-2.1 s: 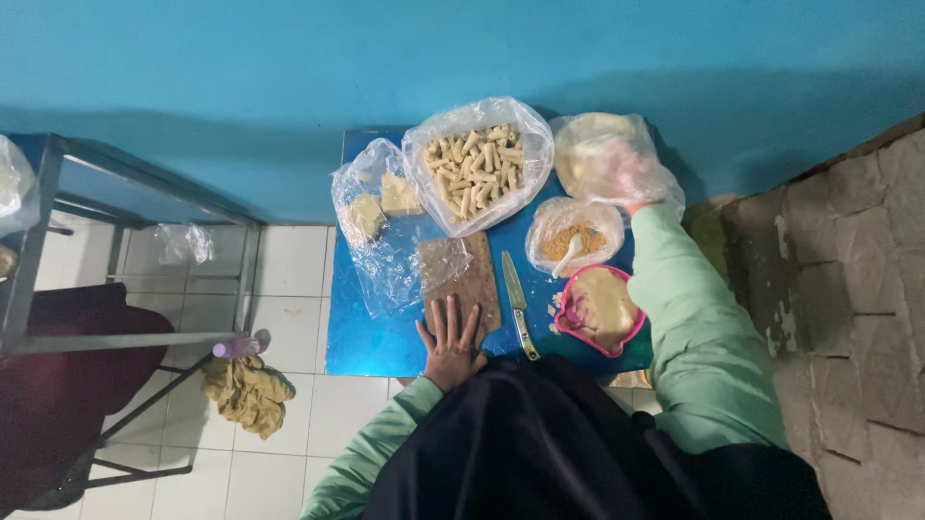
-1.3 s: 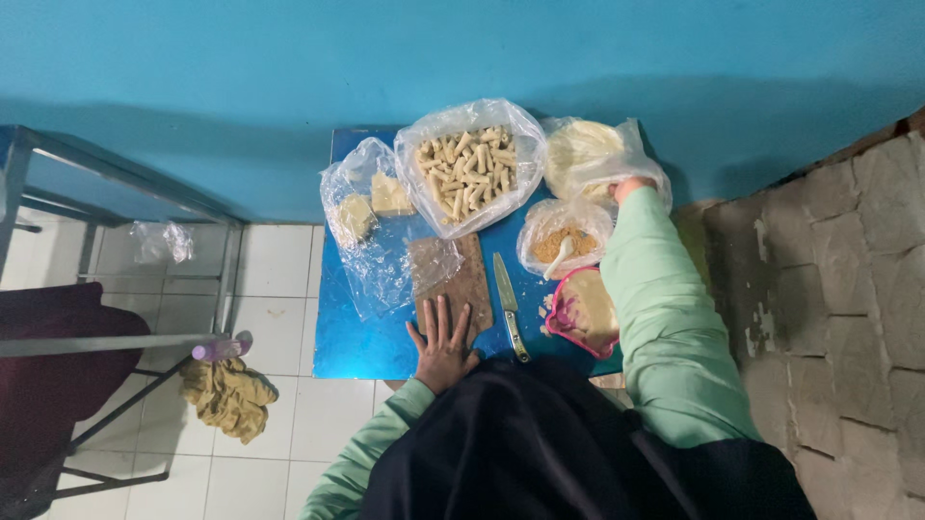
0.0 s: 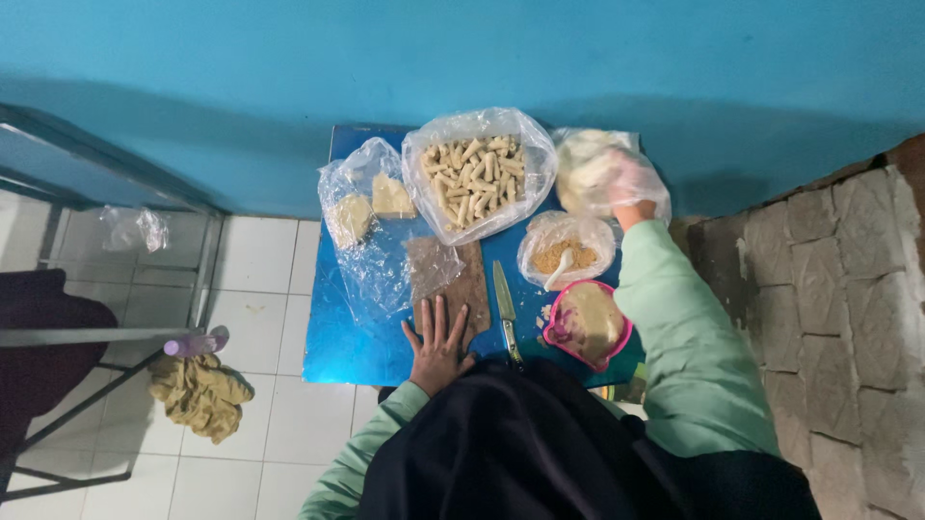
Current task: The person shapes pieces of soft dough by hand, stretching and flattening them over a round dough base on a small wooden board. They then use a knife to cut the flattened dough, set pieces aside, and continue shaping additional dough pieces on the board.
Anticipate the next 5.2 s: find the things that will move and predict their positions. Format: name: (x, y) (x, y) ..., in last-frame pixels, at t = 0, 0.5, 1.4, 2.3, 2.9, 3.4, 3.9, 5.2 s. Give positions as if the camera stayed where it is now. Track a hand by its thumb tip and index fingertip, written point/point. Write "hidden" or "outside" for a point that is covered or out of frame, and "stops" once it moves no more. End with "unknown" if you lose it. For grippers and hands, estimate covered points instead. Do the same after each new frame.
clear plastic bag of round dough wrappers: (604, 172) (613, 189) (619, 184) stops
stack of round dough wrappers: hidden (602, 193) (692, 192) (448, 297) (404, 314) (451, 302) (456, 304) (481, 333)
small wooden cutting board: (447, 286) (447, 286) (447, 286) (447, 286) (476, 291) (463, 292) stops
left hand: (476, 358)/(463, 306) (478, 356)/(466, 302) (473, 317)/(469, 286) (415, 308)/(440, 284) (386, 318)/(400, 302) (413, 310)/(450, 295) (450, 343)/(459, 298) (422, 337)/(464, 316)
right hand: (592, 176)/(592, 159) (628, 188)/(623, 161) (738, 172)/(736, 166) (453, 337)/(446, 312) (456, 324)/(458, 287) (450, 351)/(452, 334) (469, 353)/(468, 344) (496, 307)/(494, 283)

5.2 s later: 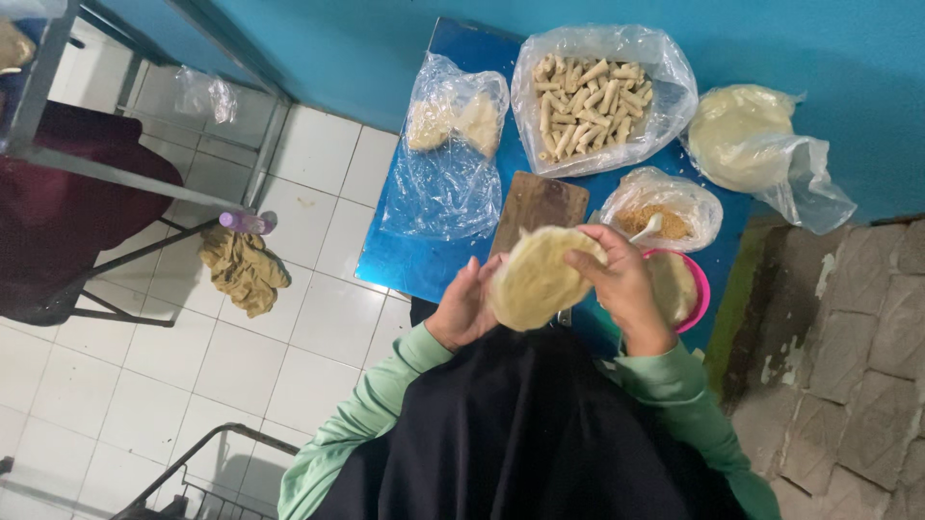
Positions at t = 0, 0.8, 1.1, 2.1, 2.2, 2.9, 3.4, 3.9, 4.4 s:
stack of round dough wrappers: (541, 276) (529, 253) (533, 254) (530, 264) (530, 266) (520, 264) (505, 267) (486, 267) (489, 271)
left hand: (481, 264)/(526, 255) (516, 274)/(532, 250) (522, 277)/(539, 261) (514, 268)/(527, 261) (510, 265)/(525, 262) (514, 268)/(520, 263) (489, 262)/(495, 260) (478, 261)/(487, 260) (464, 258)/(485, 251)
right hand: (564, 253)/(567, 228) (546, 262)/(543, 255) (537, 272)/(541, 260) (532, 273)/(534, 266) (532, 274)/(534, 269) (539, 269)/(541, 262) (539, 260)/(521, 249) (526, 272)/(506, 257) (564, 274)/(538, 261)

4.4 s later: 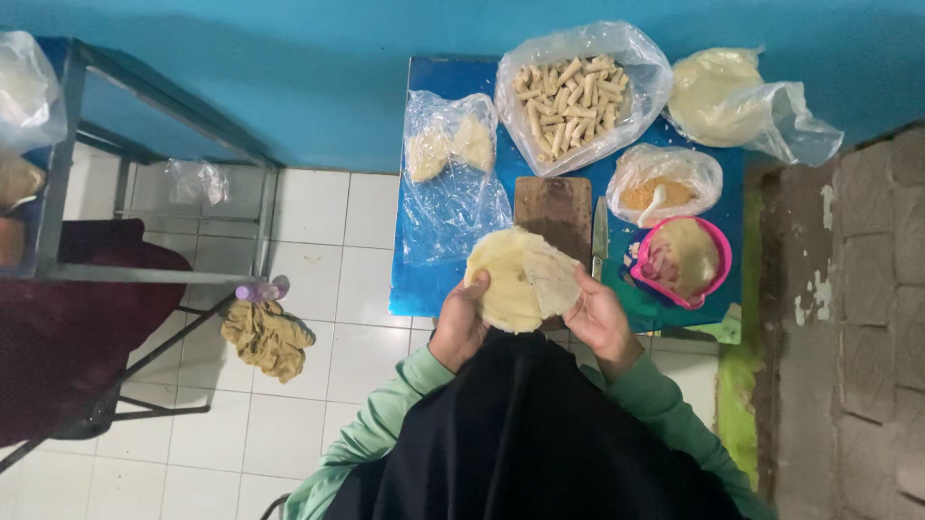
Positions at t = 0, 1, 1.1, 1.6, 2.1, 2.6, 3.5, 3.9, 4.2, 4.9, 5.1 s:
stack of round dough wrappers: (509, 279) (454, 276) (460, 275) (483, 267) (502, 252) (523, 239) (508, 292) (456, 269) (462, 271) (478, 273) (496, 269)
thin round dough wrapper: (551, 276) (554, 234) (552, 235) (555, 236) (555, 236) (555, 236) (555, 236) (555, 236) hidden hidden hidden
thin round dough wrapper: hidden hidden hidden hidden hidden hidden (553, 275) (609, 204) (556, 233) stops
left hand: (483, 271)/(501, 260) (417, 267)/(441, 255) (426, 266)/(448, 254) (452, 262)/(471, 249) (466, 246)/(491, 234) (521, 259)/(527, 221) (493, 276)/(510, 268) (441, 267)/(455, 252) (446, 268)/(459, 254) (462, 269)/(477, 257) (471, 265)/(483, 249)
right hand: (580, 264)/(552, 258) (529, 277)/(529, 247) (528, 281)/(526, 250) (593, 160)/(574, 161) (577, 153)/(583, 158) (541, 261)/(530, 236) (573, 254)/(544, 254) (609, 223)/(598, 215) (545, 268)/(537, 235) (516, 279)/(533, 232) (533, 273)/(539, 230)

